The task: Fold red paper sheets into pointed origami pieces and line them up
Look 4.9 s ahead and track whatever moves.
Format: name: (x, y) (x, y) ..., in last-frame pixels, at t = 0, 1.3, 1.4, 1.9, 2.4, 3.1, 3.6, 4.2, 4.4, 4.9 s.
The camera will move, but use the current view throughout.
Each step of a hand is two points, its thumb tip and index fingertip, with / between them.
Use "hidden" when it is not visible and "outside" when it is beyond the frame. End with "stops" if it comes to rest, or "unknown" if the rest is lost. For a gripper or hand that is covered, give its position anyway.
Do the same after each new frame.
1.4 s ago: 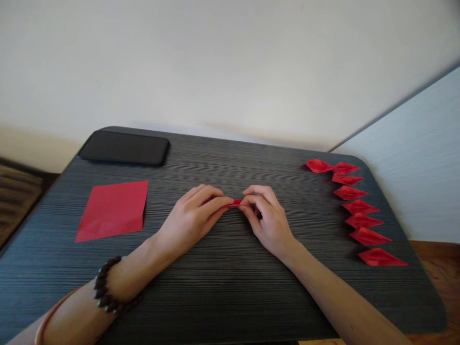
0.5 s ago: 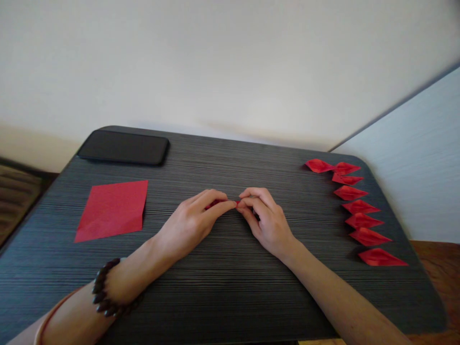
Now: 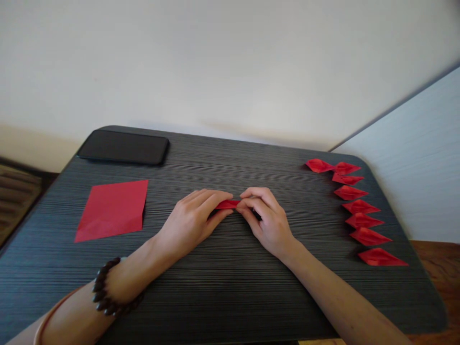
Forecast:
partly folded red origami paper: (229, 204) (228, 205) (228, 205) (226, 207) (222, 210) (222, 214) (220, 213) (219, 211) (224, 196) (237, 201)
left hand: (229, 212)/(233, 200) (220, 208)/(233, 200) (220, 209)/(233, 199) (227, 212)/(229, 206) (231, 212)/(235, 208) (232, 215)/(236, 216) (231, 213)/(235, 215) (231, 211)/(233, 214) (229, 206)/(226, 194) (227, 205)/(221, 196)
right hand: (243, 209)/(239, 208) (242, 211)/(235, 211) (242, 211)/(236, 211) (242, 210)/(241, 204) (239, 211)/(240, 207) (244, 211)/(240, 211) (238, 214)/(237, 218) (238, 215)/(236, 217) (251, 200)/(248, 204) (245, 209)/(244, 205)

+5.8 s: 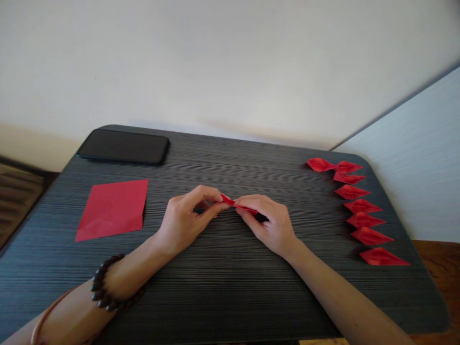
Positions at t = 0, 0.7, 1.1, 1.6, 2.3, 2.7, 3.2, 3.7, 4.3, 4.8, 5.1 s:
partly folded red origami paper: (237, 204) (239, 206) (240, 206) (241, 206) (243, 200) (234, 191) (237, 192) (235, 196) (233, 190) (233, 206) (234, 208)
left hand: (224, 206)/(220, 201) (224, 206)/(224, 201) (223, 206)/(226, 205) (223, 204)/(223, 204) (211, 202)/(222, 199) (208, 193)/(214, 192) (214, 192)/(212, 189) (214, 190)/(211, 187) (216, 183)/(214, 177) (234, 203)/(236, 183) (236, 205)/(239, 184)
right hand: (242, 212)/(233, 208) (242, 212)/(236, 208) (242, 212)/(236, 209) (239, 212)/(238, 207) (241, 216)/(242, 184) (252, 203)/(252, 199) (257, 198)/(259, 189) (257, 199)/(256, 197) (252, 204)/(252, 202) (233, 219)/(239, 219) (231, 219)/(239, 218)

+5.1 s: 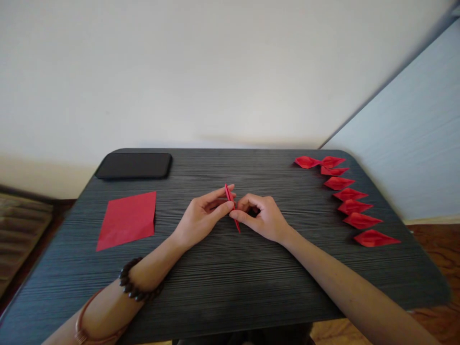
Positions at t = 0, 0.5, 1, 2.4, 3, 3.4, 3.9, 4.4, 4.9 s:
left hand: (233, 202)/(235, 186) (233, 207)/(239, 191) (229, 203)/(236, 191) (223, 200)/(233, 188) (229, 202)/(234, 186) (233, 203)/(234, 188) (236, 203)/(235, 187) (240, 209)/(244, 202) (239, 213)/(242, 205)
right hand: (231, 216)/(238, 215) (238, 208)/(242, 213) (239, 208)/(241, 216) (246, 208)/(231, 203) (243, 201)/(241, 200) (239, 206)/(240, 199) (240, 202)/(245, 187) (238, 206)/(238, 195) (242, 206)/(243, 199)

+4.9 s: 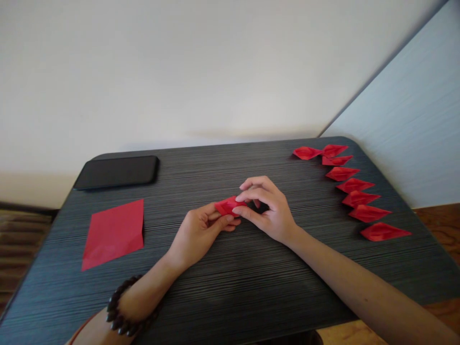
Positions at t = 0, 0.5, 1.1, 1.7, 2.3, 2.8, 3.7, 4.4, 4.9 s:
partly folded red origami paper: (230, 207) (230, 209) (232, 213) (231, 213) (226, 210) (223, 215) (225, 201) (230, 208) (231, 209)
left hand: (235, 217)/(238, 207) (235, 218)/(240, 210) (236, 212)/(240, 212) (229, 205)/(233, 205) (222, 202)/(229, 202) (223, 204)/(221, 203) (230, 214)/(227, 205) (224, 218)/(233, 211) (222, 218)/(231, 211)
right hand: (236, 211)/(237, 203) (237, 208)/(238, 207) (236, 208)/(237, 208) (234, 209)/(239, 202) (235, 204)/(238, 210) (233, 211)/(234, 216) (239, 201)/(240, 210) (240, 202)/(243, 204) (239, 218)/(232, 210)

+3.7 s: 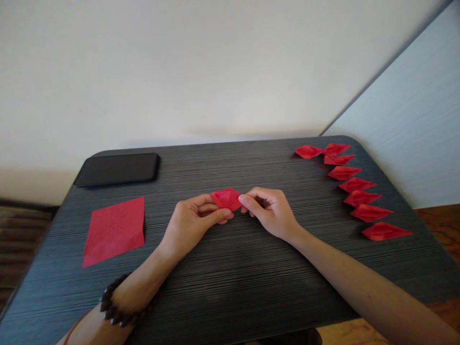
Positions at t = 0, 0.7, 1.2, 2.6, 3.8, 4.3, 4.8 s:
partly folded red origami paper: (227, 199) (232, 206) stops
left hand: (232, 212)/(228, 203) (226, 217)/(235, 209) (224, 216)/(233, 209) (225, 208)/(226, 208) stops
right hand: (240, 200)/(241, 209) (242, 200)/(244, 202) (241, 217)/(234, 209) (240, 201)/(243, 203) (239, 200)/(243, 204) (239, 200)/(243, 203) (242, 198)/(243, 199)

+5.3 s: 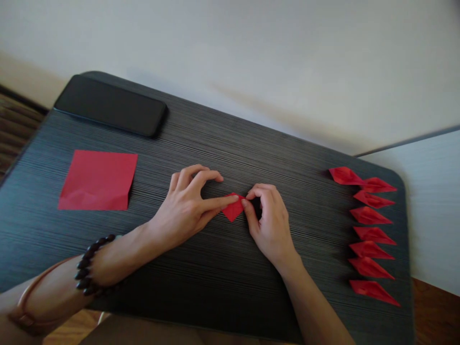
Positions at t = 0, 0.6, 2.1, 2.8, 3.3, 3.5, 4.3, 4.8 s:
left hand: (222, 204)/(238, 199) (222, 202)/(238, 197) (220, 206)/(235, 198) (222, 216)/(234, 199) (225, 226)/(232, 209) (222, 209)/(233, 198) (221, 209)/(227, 204) (222, 215)/(230, 208)
right hand: (247, 201)/(247, 199) (247, 201)/(245, 200) (239, 204)/(243, 202) (236, 221)/(239, 201) (247, 212)/(241, 210) (243, 212)/(241, 216) (236, 214)/(235, 209) (239, 215)/(234, 209)

